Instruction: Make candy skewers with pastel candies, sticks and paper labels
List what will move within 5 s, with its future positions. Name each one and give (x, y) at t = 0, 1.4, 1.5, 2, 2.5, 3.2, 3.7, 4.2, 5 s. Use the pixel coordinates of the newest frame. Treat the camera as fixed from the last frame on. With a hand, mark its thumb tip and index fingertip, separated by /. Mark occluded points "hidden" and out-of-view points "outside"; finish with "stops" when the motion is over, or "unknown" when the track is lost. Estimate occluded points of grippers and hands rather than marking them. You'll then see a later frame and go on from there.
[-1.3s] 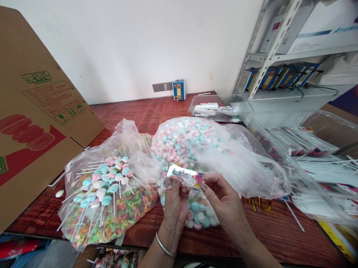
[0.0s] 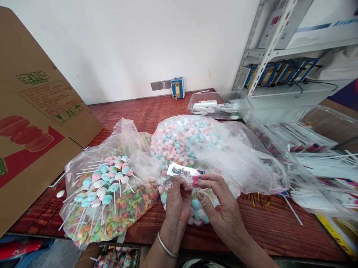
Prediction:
clear printed candy wrapper: (182, 184) (180, 186) (168, 197) outside (75, 266) (105, 203) (146, 187) (167, 183) (187, 182)
pastel candy skewer: hidden hidden hidden hidden (109, 184) (138, 176) (188, 195) (207, 201) (204, 200)
left hand: (177, 176)/(180, 180) (177, 178)/(178, 181) (162, 188)/(165, 191) outside (70, 254)/(74, 254) (99, 196)/(101, 201) (144, 180)/(145, 185) (176, 179)/(174, 183) (189, 173)/(188, 176)
right hand: (200, 192)/(197, 186) (205, 195)/(203, 184) (200, 188)/(194, 180) (116, 172)/(116, 179) (112, 184)/(109, 187) (162, 192)/(165, 199) (223, 225)/(219, 228) (243, 229)/(243, 232) (221, 229)/(224, 240)

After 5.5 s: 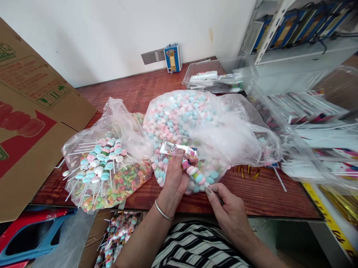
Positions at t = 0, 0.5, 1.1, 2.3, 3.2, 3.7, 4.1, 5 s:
left hand: (183, 149)/(184, 152) (179, 149)/(184, 156) (188, 157)/(186, 150) (184, 153)/(191, 157) (183, 150)/(188, 155) (187, 154)/(195, 158) (187, 151)/(193, 150) (181, 149)/(187, 157)
right hand: (207, 190)/(206, 195) (203, 190)/(202, 196) (206, 184)/(209, 193) (208, 180)/(205, 190) (200, 191)/(198, 191) (208, 179)/(205, 188) (206, 182)/(204, 189) (205, 187)/(199, 187)

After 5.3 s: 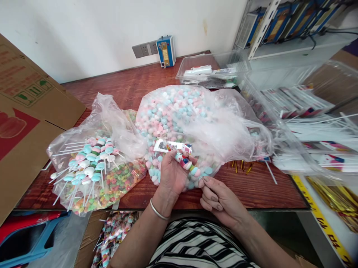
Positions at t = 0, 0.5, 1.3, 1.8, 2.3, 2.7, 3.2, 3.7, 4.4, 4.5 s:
clear printed candy wrapper: (179, 156) (181, 155) (182, 156) (184, 155) (180, 157) (180, 158) (182, 159) (180, 157) (183, 160) (186, 160)
left hand: (178, 148)/(181, 153) (183, 149)/(187, 151) (182, 145)/(182, 147) (187, 149)/(191, 153) (175, 137)/(176, 140) (174, 142)/(179, 142) (181, 139)/(182, 149) (177, 139)/(177, 141) (175, 138)/(177, 140) (181, 141)/(185, 145)
right hand: (203, 178)/(201, 187) (201, 183)/(198, 181) (201, 180)/(198, 180) (200, 175)/(199, 186) (198, 185)/(198, 196) (197, 177)/(195, 189) (194, 184)/(195, 195) (200, 180)/(198, 183) (202, 182)/(201, 188) (201, 180)/(199, 187)

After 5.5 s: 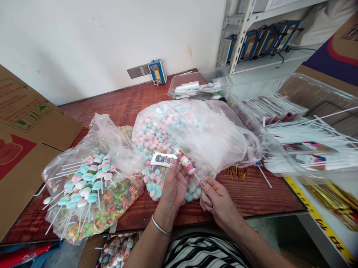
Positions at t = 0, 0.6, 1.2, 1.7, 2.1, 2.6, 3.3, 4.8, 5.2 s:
clear printed candy wrapper: (185, 162) (179, 171) (191, 158) (190, 157) (191, 162) (191, 162) (184, 167) (188, 176) (181, 162)
pastel candy skewer: (186, 164) (181, 173) (192, 160) (191, 160) (192, 164) (192, 163) (187, 168) (189, 179) (181, 162)
left hand: (177, 158)/(183, 155) (167, 153)/(176, 158) (195, 173)/(191, 166) (192, 173)/(192, 171) (197, 178)/(198, 178) (193, 178)/(195, 177) (189, 170)/(191, 166) (197, 191)/(200, 193) (191, 176)/(191, 178)
right hand: (201, 180)/(198, 186) (193, 193)/(195, 203) (202, 179)/(199, 187) (199, 182)/(201, 194) (199, 180)/(199, 188) (200, 176)/(198, 182) (200, 178)/(198, 185) (194, 192)/(197, 201) (223, 185)/(222, 192)

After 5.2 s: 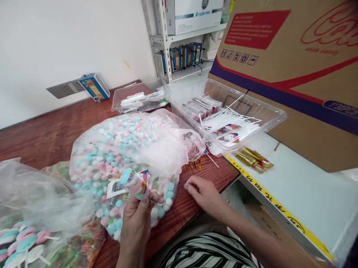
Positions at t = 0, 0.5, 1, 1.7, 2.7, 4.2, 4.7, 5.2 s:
clear printed candy wrapper: (136, 184) (154, 180) (151, 181) (167, 184) (171, 179) (156, 175) (160, 223) (114, 242)
pastel candy skewer: (136, 185) (153, 182) (151, 183) (165, 185) (170, 180) (155, 177) (159, 222) (116, 243)
gold twist tie: hidden hidden (189, 177) (175, 193) (161, 186) (151, 193) (148, 198) (131, 264)
left hand: (149, 194)/(152, 195) (147, 196)/(150, 196) (144, 197)/(147, 196) (149, 199)/(156, 194) (155, 195)/(155, 187) (147, 196)/(151, 188) (145, 199)/(150, 198) outside/(129, 223)
right hand: (186, 185)/(187, 191) (196, 172)/(197, 176) (193, 180)/(193, 182) (181, 197)/(186, 208) (164, 193)/(169, 202) (151, 195)/(155, 196) (145, 203)/(153, 203) (139, 241)/(130, 254)

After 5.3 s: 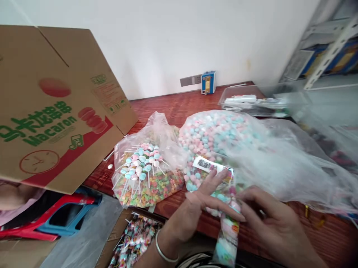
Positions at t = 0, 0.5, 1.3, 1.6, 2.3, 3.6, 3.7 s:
clear printed candy wrapper: (229, 232) (158, 207) hidden hidden hidden hidden hidden
pastel candy skewer: (229, 229) (157, 205) hidden hidden hidden hidden hidden
clear printed candy wrapper: (213, 168) (213, 168) (208, 168) (216, 173) (220, 183) (203, 181) (205, 188)
left hand: (193, 190)/(244, 210) (167, 216)/(169, 203) (228, 217)/(233, 202) (226, 175)/(229, 170) (222, 175)/(219, 176) (205, 173)/(207, 178) (210, 181)/(210, 185)
right hand: (239, 207)/(236, 211) (189, 204)/(188, 208) (224, 166)/(217, 162) (237, 175)/(232, 173) (241, 182)/(244, 203) (238, 197)/(236, 172) (247, 203)/(245, 167)

